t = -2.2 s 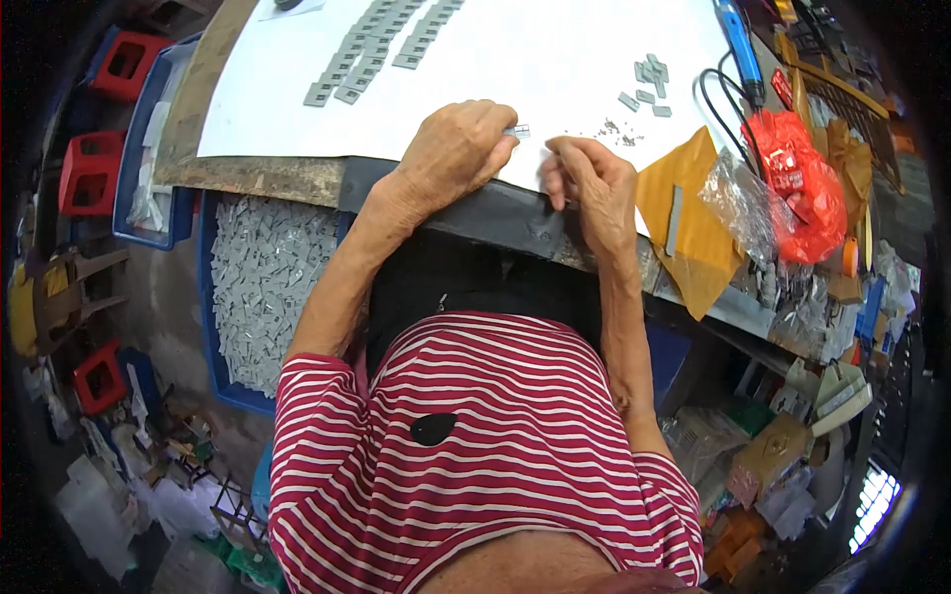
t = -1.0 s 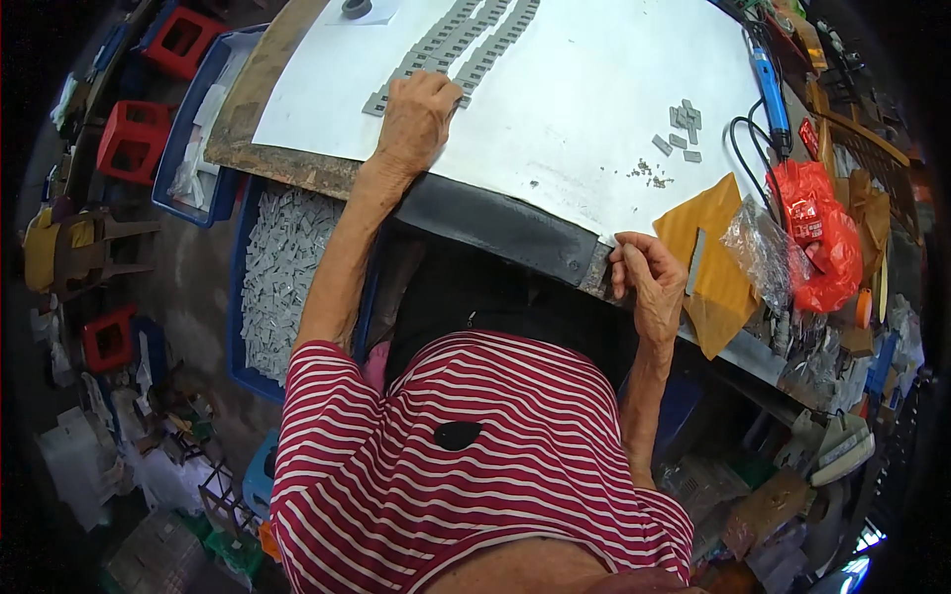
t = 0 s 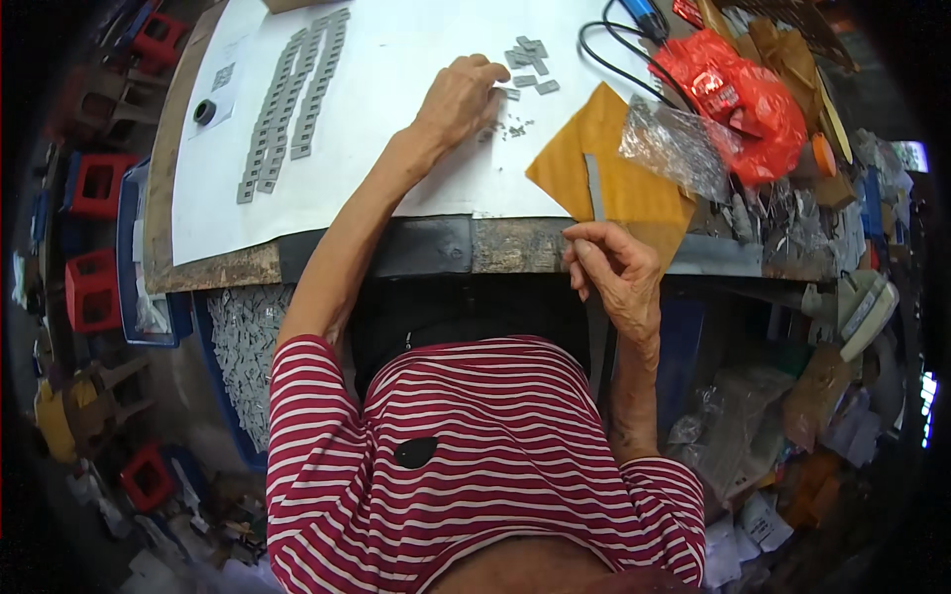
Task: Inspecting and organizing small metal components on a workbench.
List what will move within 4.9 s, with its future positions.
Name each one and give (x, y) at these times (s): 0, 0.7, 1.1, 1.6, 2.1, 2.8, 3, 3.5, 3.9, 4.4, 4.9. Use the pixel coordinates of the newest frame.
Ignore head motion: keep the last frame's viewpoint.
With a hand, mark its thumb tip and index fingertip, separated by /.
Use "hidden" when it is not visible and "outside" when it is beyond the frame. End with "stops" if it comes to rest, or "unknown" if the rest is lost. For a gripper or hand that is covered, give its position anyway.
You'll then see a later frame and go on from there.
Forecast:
small gray slotted plate: (508, 94) (503, 96) (499, 116) (496, 165) (519, 189) (499, 194) (497, 192) (507, 203) (507, 203) (503, 198) (501, 192)
left hand: (492, 89)/(501, 79) (497, 92)/(492, 86) (494, 116)/(484, 113) (491, 166)/(489, 163) (513, 197)/(517, 182) (496, 205)/(500, 186) (493, 202)/(497, 186) (500, 207)/(509, 192) (502, 204)/(512, 192) (501, 202)/(509, 188) (495, 197)/(499, 180)
right hand: (582, 243)/(570, 232) (599, 155)/(599, 149) (594, 154)/(596, 151) (597, 152)/(599, 150) (599, 174)/(595, 184) (537, 190)/(533, 189) (529, 192)/(525, 187) (524, 204)/(524, 194) (521, 203)/(521, 197) (517, 195)/(515, 194) (517, 188)/(514, 188)

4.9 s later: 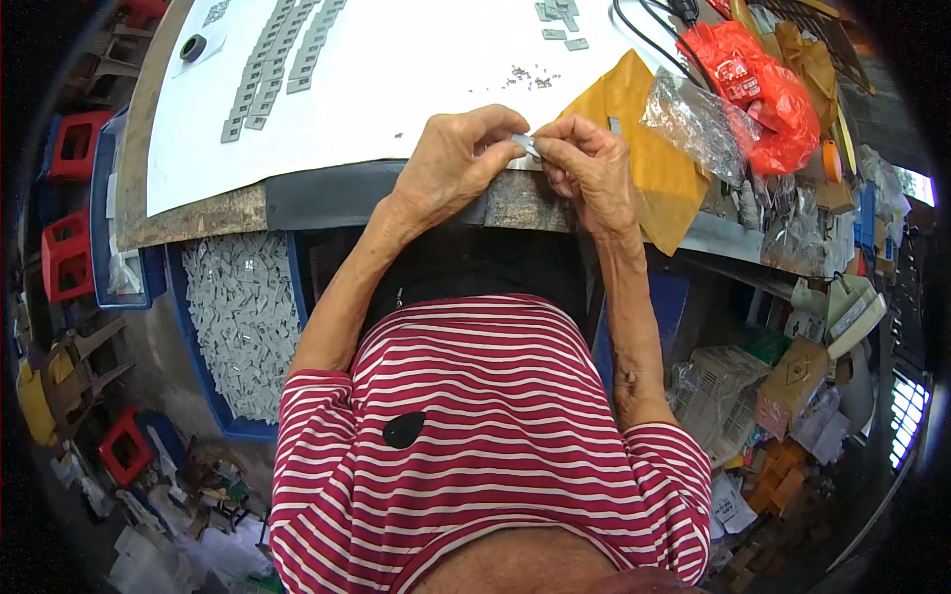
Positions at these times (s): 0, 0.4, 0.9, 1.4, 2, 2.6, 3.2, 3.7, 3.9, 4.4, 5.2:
small gray slotted plate: (525, 144) (449, 113) (309, 114) (302, 103) (294, 99) stops
small gray slotted plate: (554, 34) (554, 34) (554, 34) (554, 34) (554, 34) (555, 34) (538, 44) (522, 27) (506, 37) (512, 113) (493, 128)
left hand: (518, 149)/(523, 131) (443, 121)/(441, 105) (309, 119)/(303, 109) (298, 108)/(295, 100) (378, 75)/(384, 65) (549, 34)/(546, 27) (527, 38)/(530, 30) (514, 32)/(525, 22) (515, 45)/(507, 31) (506, 111)/(509, 98) (487, 127)/(492, 117)
right hand: (541, 142)/(537, 141) (536, 128)/(525, 131) (536, 146)/(523, 148) (550, 164)/(539, 162) (559, 183)/(548, 181) (620, 205)/(608, 199) (631, 120)/(627, 115) (618, 123)/(622, 120) (618, 119)/(621, 116) (632, 118)/(632, 126) (543, 133)/(533, 141)

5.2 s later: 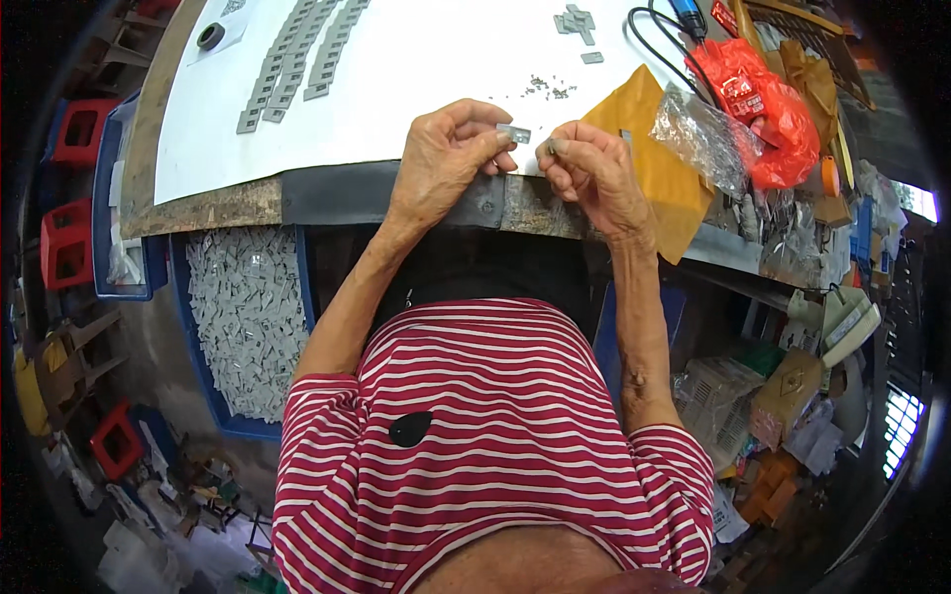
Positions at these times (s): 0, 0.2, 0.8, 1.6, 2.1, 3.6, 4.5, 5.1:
small gray slotted plate: (514, 134) (510, 130) (518, 139) (514, 149) (514, 146) (306, 110) stops
left hand: (508, 133)/(512, 123) (505, 130)/(509, 121) (507, 142)/(513, 131) (512, 151)/(515, 135) (508, 150)/(509, 136) (306, 108)/(304, 102) (587, 55)/(582, 47) (585, 54)/(579, 45)
right hand: (560, 141)/(550, 149) (544, 136)/(536, 143) (543, 136)/(538, 132) (530, 146)/(524, 142) (528, 139)/(526, 143) (558, 164)/(548, 157) (623, 215)/(614, 208) (643, 137)/(639, 132)

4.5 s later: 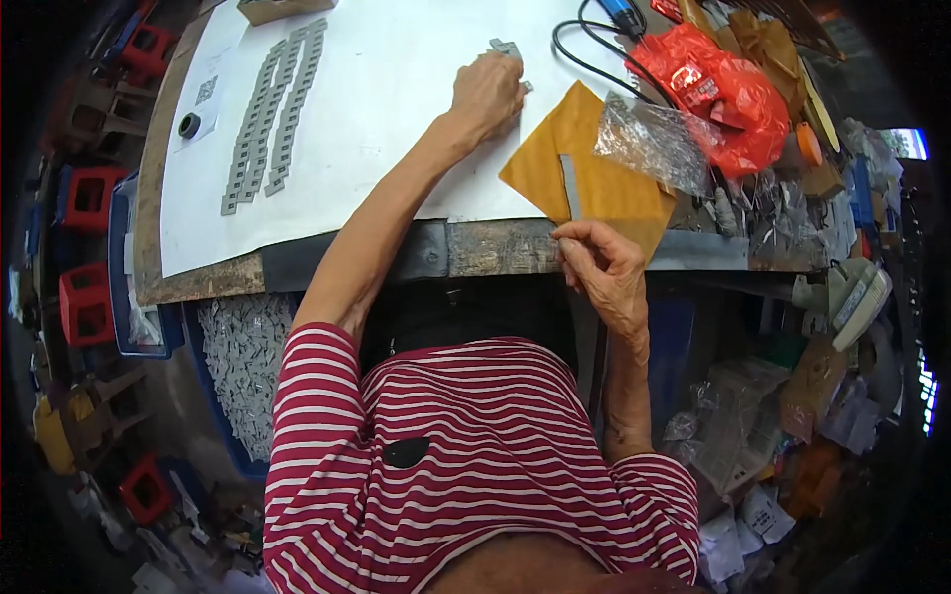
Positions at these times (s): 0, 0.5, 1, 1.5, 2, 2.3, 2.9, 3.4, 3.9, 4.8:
small gray slotted plate: (525, 88) (524, 90) (476, 126) (449, 180) (455, 190) (454, 193) (453, 191) (453, 194) (453, 195) (441, 187)
left hand: (519, 87)/(514, 79) (516, 86)/(509, 79) (466, 128)/(464, 126) (445, 181)/(447, 176) (449, 192)/(454, 186) (449, 195)/(453, 189) (449, 192)/(453, 186) (449, 195)/(453, 189) (448, 196)/(454, 188) (437, 187)/(445, 179)
right hand: (566, 242)/(557, 236) (583, 157)/(579, 152) (573, 156)/(577, 153) (576, 152)/(575, 150) (580, 151)/(579, 148) (575, 151)/(579, 146) (580, 139)/(586, 146) (580, 144)/(582, 146) (580, 133)/(579, 141) (470, 179)/(468, 175)

